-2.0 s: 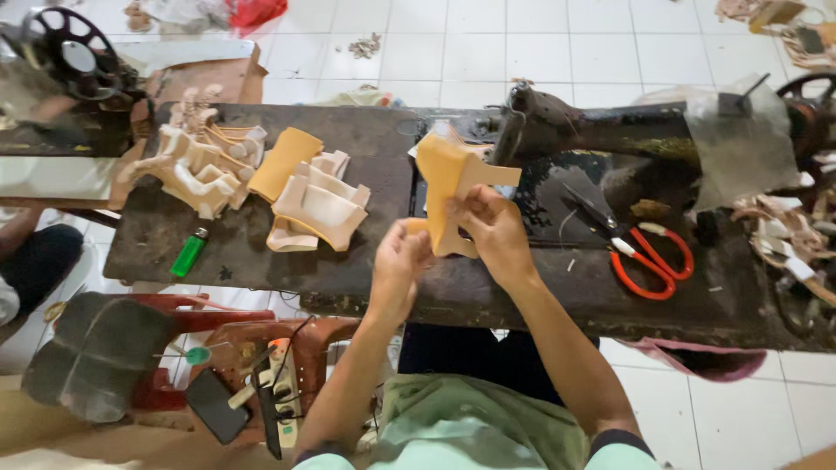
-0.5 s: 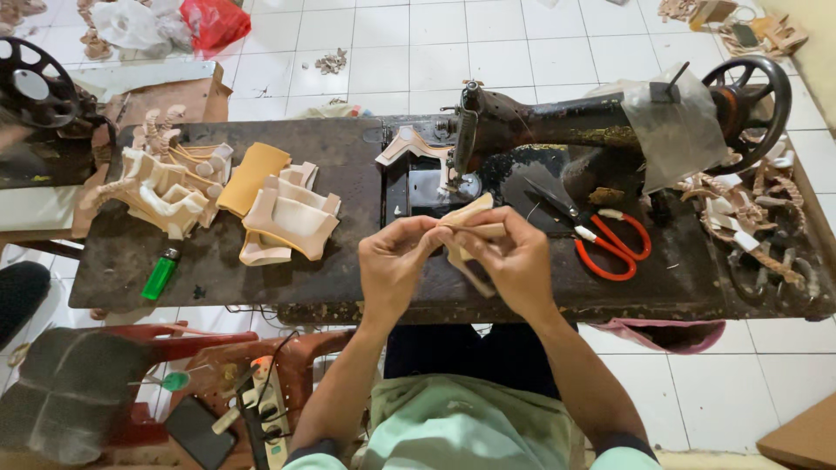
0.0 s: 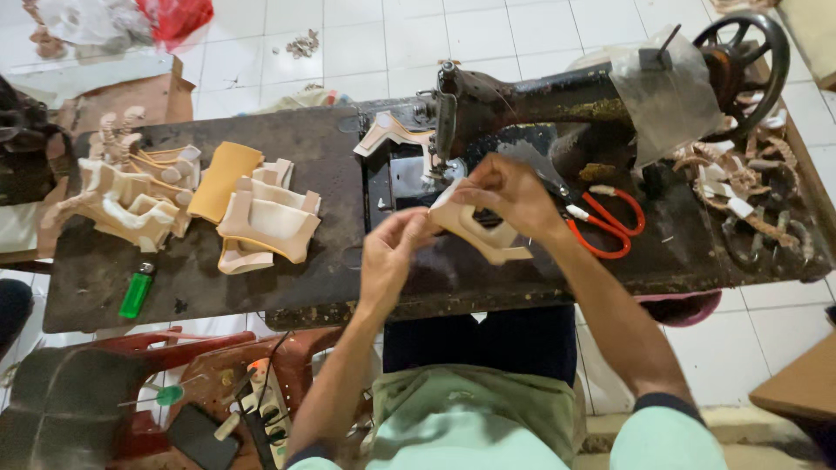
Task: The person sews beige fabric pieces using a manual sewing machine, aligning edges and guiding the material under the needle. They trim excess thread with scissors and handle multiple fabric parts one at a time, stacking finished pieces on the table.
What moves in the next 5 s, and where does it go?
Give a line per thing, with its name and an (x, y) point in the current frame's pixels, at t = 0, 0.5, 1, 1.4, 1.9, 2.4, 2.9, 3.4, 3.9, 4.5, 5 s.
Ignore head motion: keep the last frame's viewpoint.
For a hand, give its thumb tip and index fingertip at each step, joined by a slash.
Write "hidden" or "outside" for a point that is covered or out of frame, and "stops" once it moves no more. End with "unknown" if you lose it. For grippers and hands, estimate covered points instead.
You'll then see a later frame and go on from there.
beige U-shaped fabric piece with tan backing: (470, 228) (465, 223) (470, 218) (476, 207) (477, 189) (474, 184) (479, 175) (461, 176) stops
beige U-shaped fabric piece: (391, 131) (391, 131) (391, 131) (391, 131) (391, 131) (391, 131) (391, 131) (405, 99) (406, 86) (124, 154) (108, 153)
red-handled scissors: (580, 213) (580, 213) (580, 213) (580, 213) (580, 213) (580, 213) (575, 197) (522, 194) (496, 179) (517, 169) (574, 195)
left hand: (421, 219)/(429, 211) (438, 210)/(436, 202) (440, 212)/(442, 201) (448, 207)/(448, 199) (449, 187)/(448, 176) (447, 183)/(446, 173) (453, 175)/(452, 166) (417, 102)/(398, 66) (409, 62)/(403, 57) (117, 163)/(89, 171) (347, 168)/(344, 159)
right hand: (460, 196)/(470, 187) (455, 198)/(455, 173) (457, 189)/(458, 172) (470, 150)/(474, 144) (473, 109)/(481, 55) (513, 154)/(516, 128) (594, 210)/(605, 173) (519, 205)/(544, 191) (482, 190)/(495, 171) (512, 179)/(520, 160) (581, 217)/(598, 189)

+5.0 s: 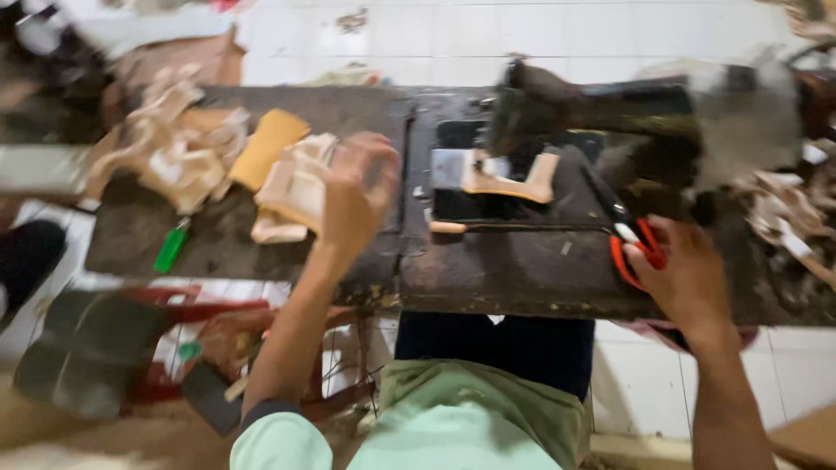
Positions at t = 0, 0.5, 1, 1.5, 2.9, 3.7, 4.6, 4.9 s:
beige U-shaped fabric piece with tan backing: (507, 185) (511, 160) (521, 161) (528, 170) (510, 185) (508, 190) (498, 181) (495, 176)
left hand: (389, 169)/(387, 159) (478, 188)/(489, 162) (493, 182)/(498, 160) (505, 184)/(518, 163) (509, 204)/(518, 182) (496, 202)/(510, 180) (486, 189)/(493, 176) (499, 215)/(502, 199)
right hand: (631, 252)/(654, 224) (515, 184)/(531, 151) (507, 174)/(512, 160) (518, 180)/(526, 173) (531, 144)/(525, 138) (529, 146)/(523, 143) (520, 209)/(521, 193) (520, 215)/(524, 205)

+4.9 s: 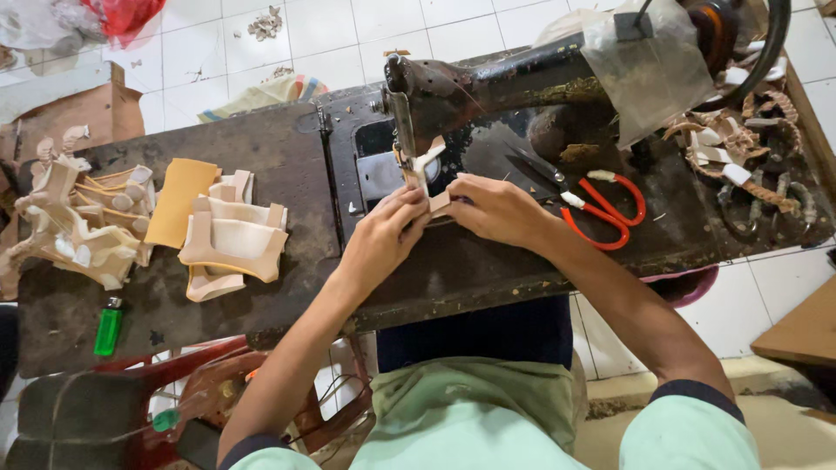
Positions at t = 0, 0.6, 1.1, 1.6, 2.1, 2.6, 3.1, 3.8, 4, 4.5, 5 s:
beige U-shaped fabric piece with tan backing: (419, 176) (418, 175) (420, 173) (426, 163) (444, 145) (410, 174) (369, 139) (350, 183) (352, 166) (355, 142) (373, 159)
black sewing machine handwheel: (741, 39) (741, 39) (741, 39) (741, 39) (741, 39) (741, 39) (741, 39) (741, 39) (741, 39) (738, 61) (729, 52)
left hand: (427, 221)/(425, 205) (416, 218)/(431, 190) (411, 205)/(427, 179) (407, 194)/(420, 175) (418, 182)/(412, 171) (405, 176)/(402, 150) (403, 190)/(394, 175) (426, 187)/(400, 170) (422, 181)/(398, 166) (412, 174)/(393, 161) (360, 153)/(339, 135)
right hand: (450, 215)/(451, 204) (460, 213)/(455, 201) (458, 200)/(448, 187) (461, 208)/(441, 187) (451, 216)/(428, 200) (439, 135)/(442, 148) (439, 139)/(438, 144) (439, 135)/(434, 136) (452, 146)/(449, 136) (757, 41)/(763, 26) unknown

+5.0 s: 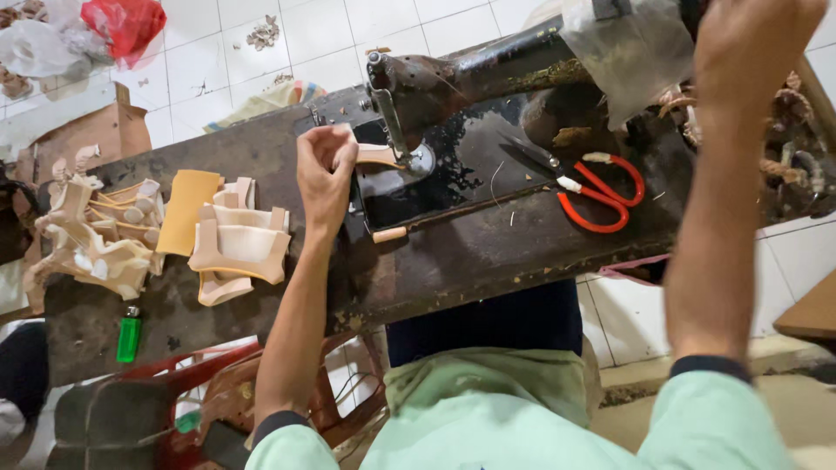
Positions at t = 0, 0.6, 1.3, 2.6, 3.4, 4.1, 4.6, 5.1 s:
beige U-shaped fabric piece with tan backing: (366, 153) (343, 166) (359, 207) stops
red-handled scissors: (568, 176) (568, 176) (568, 176) (568, 176) (568, 176) (519, 266) (521, 261) (555, 180)
braided tan strap with white tab: hidden hidden hidden (723, 58) (491, 211) (438, 179) (439, 179) (455, 189)
left hand: (352, 147)/(330, 132) (316, 161)/(286, 138) (477, 241)/(477, 227) (478, 230)/(477, 219) (477, 221)/(482, 211) (406, 183)/(397, 182) (408, 180)/(400, 181) (452, 213)/(467, 200)

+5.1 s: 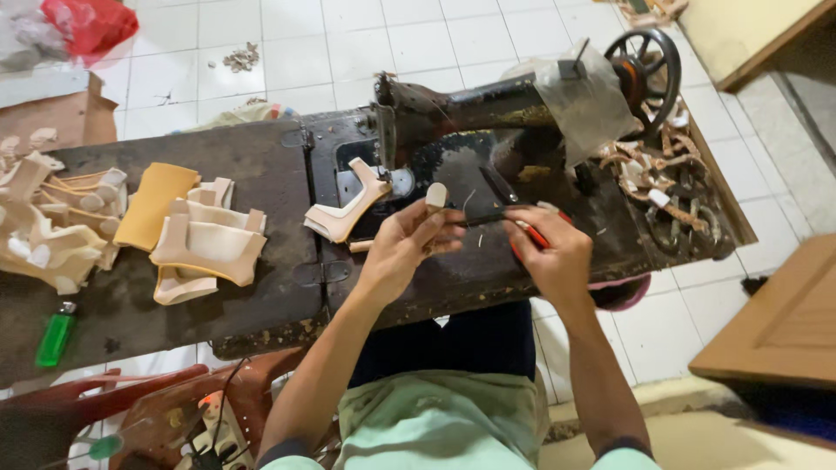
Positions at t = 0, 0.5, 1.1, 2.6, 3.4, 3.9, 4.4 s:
beige U-shaped fabric piece with tan backing: (351, 211) (351, 211) (351, 211) (360, 171) stops
braided tan strap with white tab: (435, 206) (448, 241) (455, 237) stops
left hand: (440, 215)/(452, 208) (442, 248)/(459, 244) (426, 215)/(415, 199) (372, 201)/(370, 192) (370, 202)/(368, 189) (370, 206)/(374, 185) (377, 203)/(387, 170)
right hand: (506, 228)/(513, 211) (468, 253)/(461, 237) (423, 151)/(429, 150) (390, 184)/(388, 166) stops

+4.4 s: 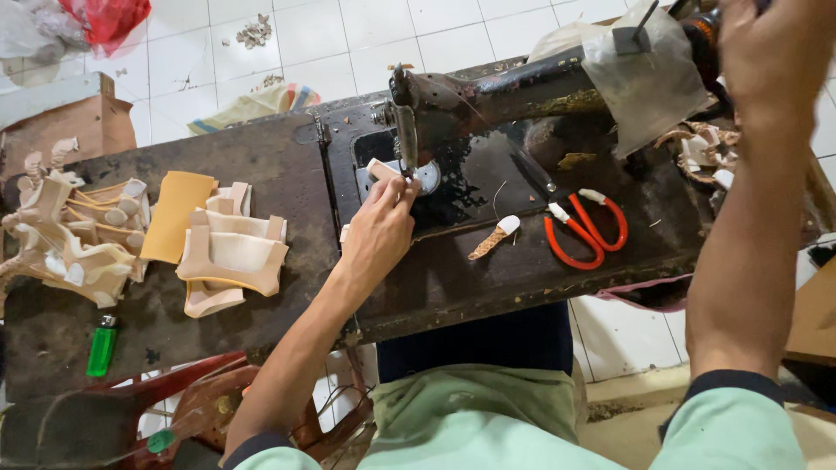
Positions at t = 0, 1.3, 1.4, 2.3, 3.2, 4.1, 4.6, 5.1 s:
beige U-shaped fabric piece with tan backing: (385, 174) (382, 156) (379, 160) (437, 200) (421, 171) (353, 171) (394, 186) (445, 216)
left hand: (405, 217)/(415, 181) (387, 205)/(396, 183) (394, 203)/(399, 183) (398, 186)/(387, 167) (404, 195)/(392, 176) (401, 203)/(398, 175) (441, 229)/(418, 193) (423, 203)/(410, 198)

